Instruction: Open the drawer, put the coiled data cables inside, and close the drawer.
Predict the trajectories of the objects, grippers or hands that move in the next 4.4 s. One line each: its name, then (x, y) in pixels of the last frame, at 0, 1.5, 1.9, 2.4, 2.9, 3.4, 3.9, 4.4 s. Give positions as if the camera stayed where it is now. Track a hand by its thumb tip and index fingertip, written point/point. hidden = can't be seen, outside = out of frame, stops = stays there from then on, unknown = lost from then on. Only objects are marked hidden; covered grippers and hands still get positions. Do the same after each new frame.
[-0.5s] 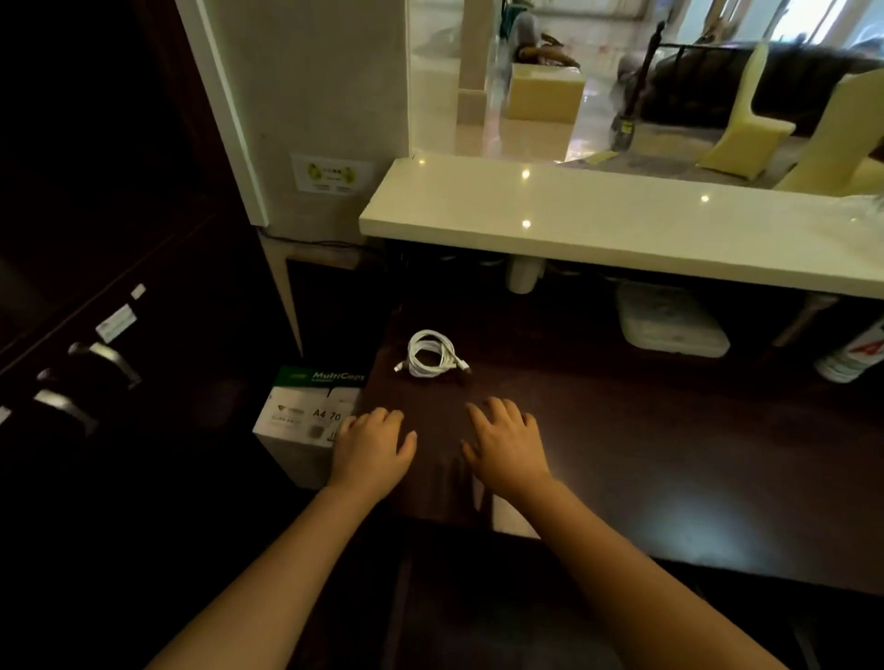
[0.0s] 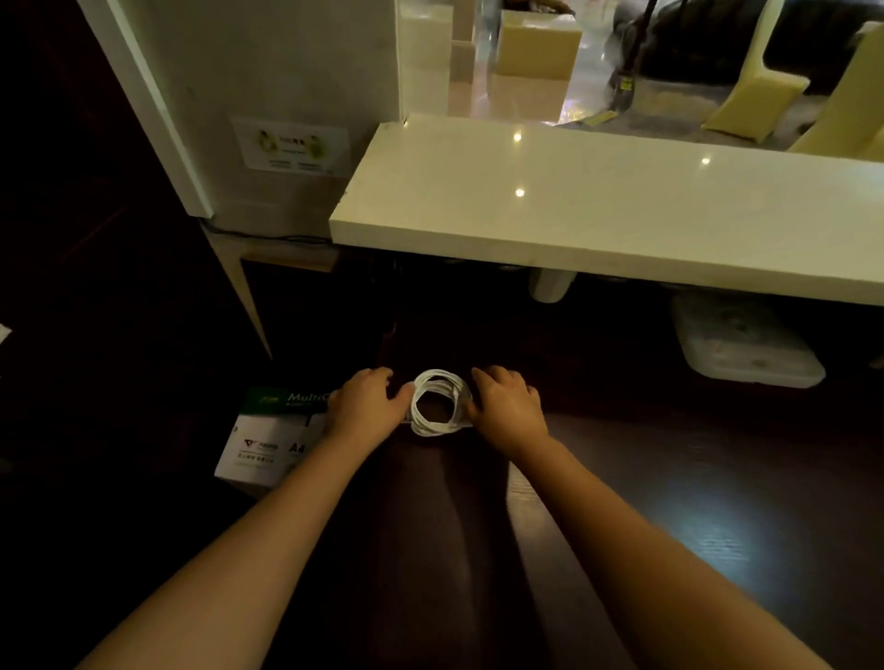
coiled white data cables: (438, 402) (450, 487) outside outside outside outside outside outside
left hand: (410, 383)/(388, 371) (424, 483)/(419, 467) (492, 634)/(480, 614) outside outside outside outside outside
right hand: (464, 395)/(475, 365) (476, 475)/(468, 470) (570, 633)/(549, 611) outside outside outside outside outside

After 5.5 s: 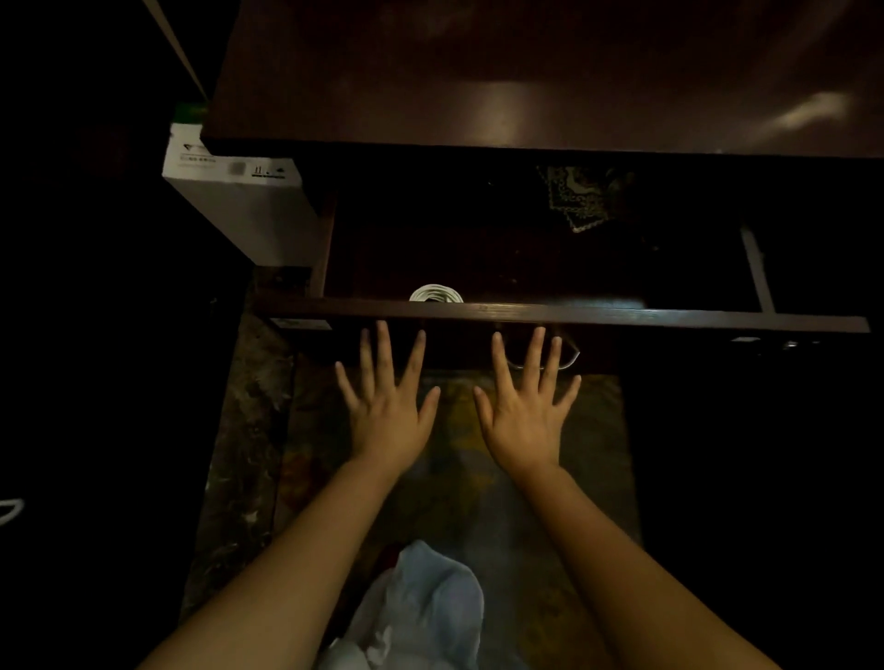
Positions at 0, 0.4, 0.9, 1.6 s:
dark wooden drawer: (546, 265) (542, 245) (541, 215) (536, 228)
left hand: (434, 387)/(411, 330) (431, 347)/(411, 293) (428, 267)/(413, 215) (438, 240)/(422, 203)
right hand: (477, 387)/(504, 336) (480, 345)/(505, 296) (484, 266)/(507, 217) (478, 238)/(501, 206)

